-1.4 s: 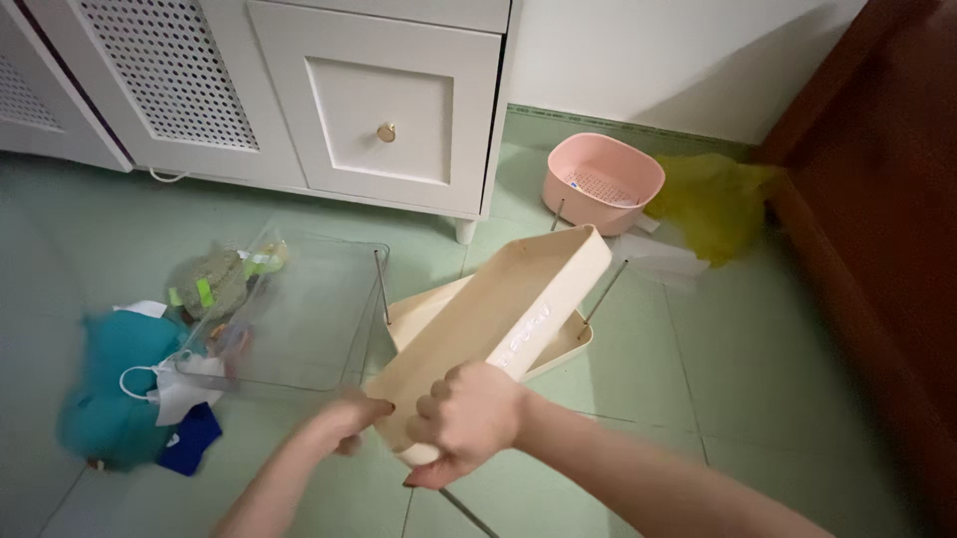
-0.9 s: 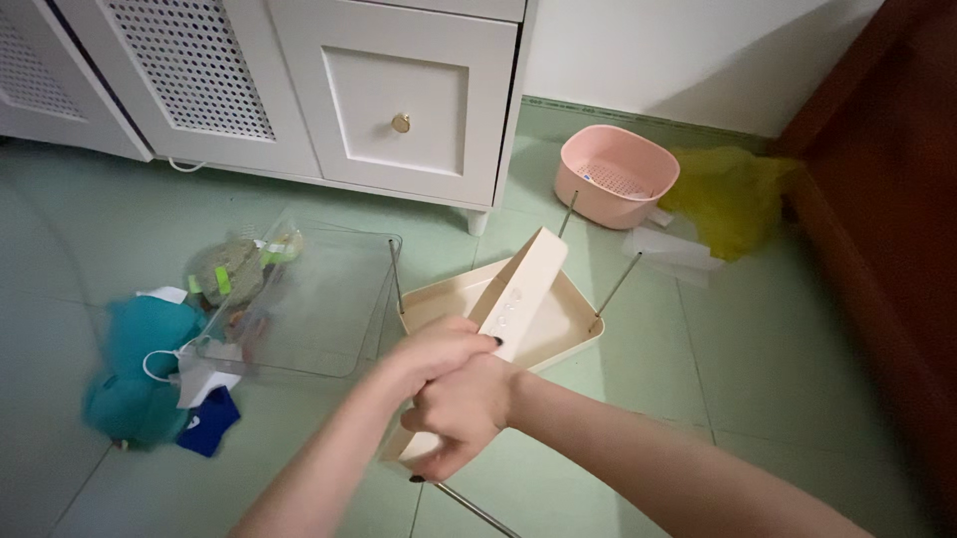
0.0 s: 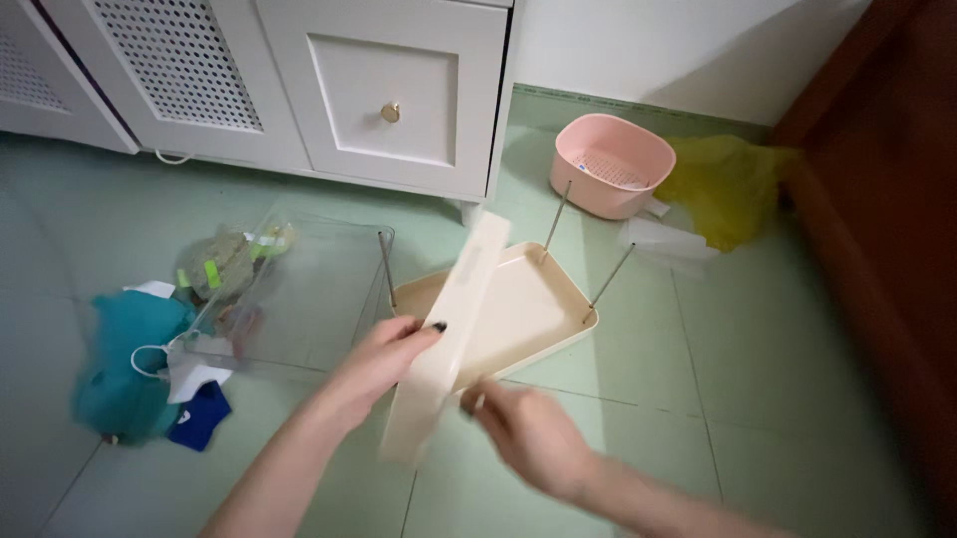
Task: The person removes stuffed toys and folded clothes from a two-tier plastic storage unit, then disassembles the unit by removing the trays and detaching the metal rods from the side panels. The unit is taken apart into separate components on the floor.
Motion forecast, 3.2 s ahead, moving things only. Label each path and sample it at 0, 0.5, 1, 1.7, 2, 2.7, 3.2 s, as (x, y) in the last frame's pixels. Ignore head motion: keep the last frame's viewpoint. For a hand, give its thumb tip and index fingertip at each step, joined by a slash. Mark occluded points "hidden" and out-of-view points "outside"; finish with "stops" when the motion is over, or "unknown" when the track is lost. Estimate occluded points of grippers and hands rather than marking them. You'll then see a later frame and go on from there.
beige plastic tray: (446, 336) (442, 302) (476, 261) (472, 273) (447, 264) (402, 306) (445, 348)
metal rod: (455, 409) (446, 359) (497, 427) (495, 435) (497, 434) (289, 457) (280, 471)
left hand: (437, 331)/(445, 339) (428, 288)/(430, 312) (449, 243)/(414, 286) (458, 244)/(424, 282) (421, 243)/(399, 295) (229, 295)/(254, 301) (281, 308)/(290, 309)
right hand: (474, 414)/(470, 406) (466, 368)/(458, 366) (448, 356)/(442, 376) (456, 368)/(444, 392) (471, 400)/(455, 430) (551, 345)/(539, 347) (542, 326)/(601, 237)

